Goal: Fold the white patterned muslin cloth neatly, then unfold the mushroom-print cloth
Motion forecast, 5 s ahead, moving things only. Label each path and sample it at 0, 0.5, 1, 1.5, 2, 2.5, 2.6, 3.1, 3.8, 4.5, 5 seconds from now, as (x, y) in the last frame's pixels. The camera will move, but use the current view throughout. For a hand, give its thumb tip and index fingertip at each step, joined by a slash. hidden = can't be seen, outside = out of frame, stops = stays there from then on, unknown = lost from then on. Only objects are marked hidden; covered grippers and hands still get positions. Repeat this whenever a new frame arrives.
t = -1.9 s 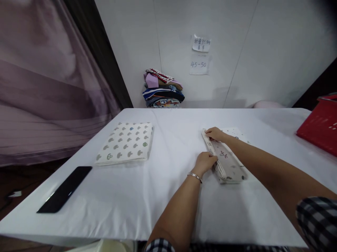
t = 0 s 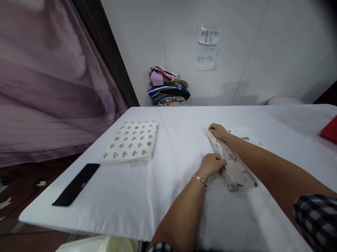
white patterned muslin cloth: (237, 160) (237, 160) (238, 160) (236, 158) (240, 156) (238, 155) (238, 155) (244, 156) (244, 158) (263, 170) (259, 165)
left hand: (224, 162)/(223, 166) (223, 160)/(222, 149) (222, 160)/(223, 153) (221, 160)/(223, 156) (222, 157)/(223, 158) (220, 156)/(221, 157) (220, 156)/(222, 157) (221, 157)/(222, 158) (223, 165)/(225, 165) (212, 161)/(217, 156) (215, 169)/(221, 166)
right hand: (210, 130)/(208, 130) (209, 130)/(207, 127) (213, 134)/(211, 132) (205, 139)/(205, 132) (230, 141)/(226, 137) (206, 142)/(203, 138) (207, 140)/(204, 137) (260, 151)/(259, 145) (269, 167)/(267, 154) (270, 210)/(260, 192) (290, 202)/(272, 188)

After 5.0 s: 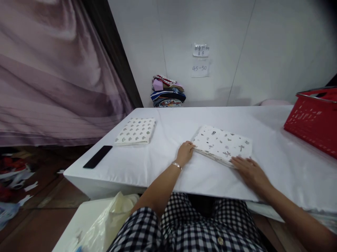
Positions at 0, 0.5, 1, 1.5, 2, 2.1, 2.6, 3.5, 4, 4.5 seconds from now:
left hand: (192, 149)/(197, 147) (201, 155)/(204, 153) (200, 154)/(202, 154) (198, 147)/(197, 149) (196, 146)/(194, 148) (197, 145)/(194, 146) (196, 144)/(194, 147) (197, 133)/(195, 136) (196, 129)/(195, 132) (197, 127)/(195, 130)
right hand: (240, 169)/(230, 161) (232, 162)/(226, 155) (228, 158)/(223, 156) stops

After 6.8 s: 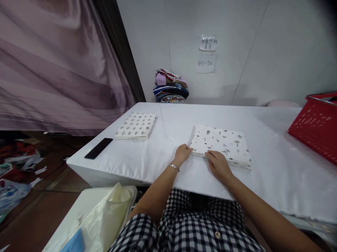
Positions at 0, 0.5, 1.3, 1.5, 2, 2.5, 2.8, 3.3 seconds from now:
left hand: (191, 149)/(189, 151) (202, 157)/(202, 146) (195, 156)/(197, 149) (201, 165)/(202, 156) (211, 161)/(211, 150) (211, 165)/(213, 153) (209, 163)/(213, 155) (207, 161)/(212, 155)
right hand: (210, 160)/(205, 154) (217, 162)/(210, 155) (245, 158)/(245, 151) (251, 154)/(251, 149) (215, 166)/(212, 155) (217, 166)/(212, 155) (241, 166)/(237, 156) (247, 152)/(247, 146)

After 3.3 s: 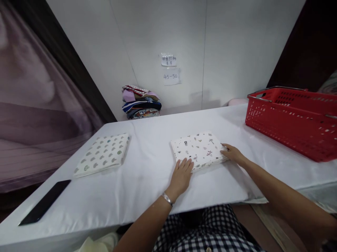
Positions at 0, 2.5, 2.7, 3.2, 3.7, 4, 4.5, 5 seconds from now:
left hand: (190, 172)/(194, 163) (174, 143)/(173, 149) (176, 147)/(174, 152) (179, 153)/(176, 158) (188, 154)/(181, 147) (189, 158)/(183, 151) (187, 158)/(182, 151) (190, 156)/(183, 149)
right hand: (222, 151)/(221, 145) (203, 154)/(202, 147) (203, 153)/(202, 148) (203, 153)/(202, 147) (203, 154)/(202, 148) (202, 153)/(201, 148) (187, 153)/(188, 145) (193, 144)/(194, 137)

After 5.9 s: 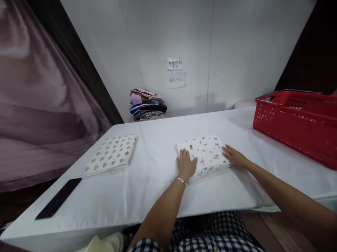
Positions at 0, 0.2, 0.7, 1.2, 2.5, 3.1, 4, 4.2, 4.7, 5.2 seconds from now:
white patterned muslin cloth: (204, 153) (204, 154) (213, 158) (214, 155) (213, 157) stops
left hand: (196, 158)/(189, 151) (195, 158)/(189, 152) (205, 176)/(203, 167) (183, 160)/(187, 153) (185, 164)/(186, 162) (184, 163)/(188, 160) (184, 163)/(189, 160) (182, 162)/(187, 161) (190, 169)/(195, 166) (205, 181)/(211, 174)
right hand: (223, 153)/(222, 148) (229, 155)/(228, 149) (219, 151)/(217, 145) (209, 180)/(203, 170) (214, 184)/(208, 175) (215, 183)/(207, 176) (215, 184)/(207, 175) (214, 184)/(207, 175) (216, 184)/(207, 175) (216, 189)/(210, 176)

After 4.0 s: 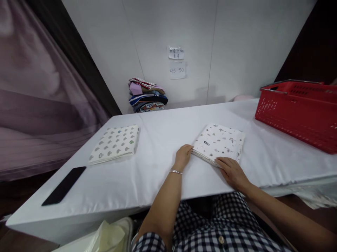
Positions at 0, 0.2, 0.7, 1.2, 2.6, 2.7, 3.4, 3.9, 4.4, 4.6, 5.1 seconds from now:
white patterned muslin cloth: (219, 143) (219, 142) (219, 142) (219, 142) (211, 140) (211, 140) (213, 140) stops
left hand: (191, 150)/(195, 147) (189, 149)/(193, 148) (197, 155)/(201, 152) (213, 165)/(218, 158) (211, 161)/(212, 159) (211, 160)/(212, 159) (210, 161)/(211, 163) (209, 162)/(211, 163) (218, 158)/(217, 156) stops
right hand: (222, 168)/(214, 160) (221, 168)/(214, 160) (223, 168)/(214, 160) (224, 172)/(217, 160) (243, 141)/(238, 142) (243, 141)/(239, 143) (247, 142)/(244, 145) (247, 144)/(243, 146) (241, 144)/(236, 146) (242, 145)/(239, 147) (238, 148)/(234, 147)

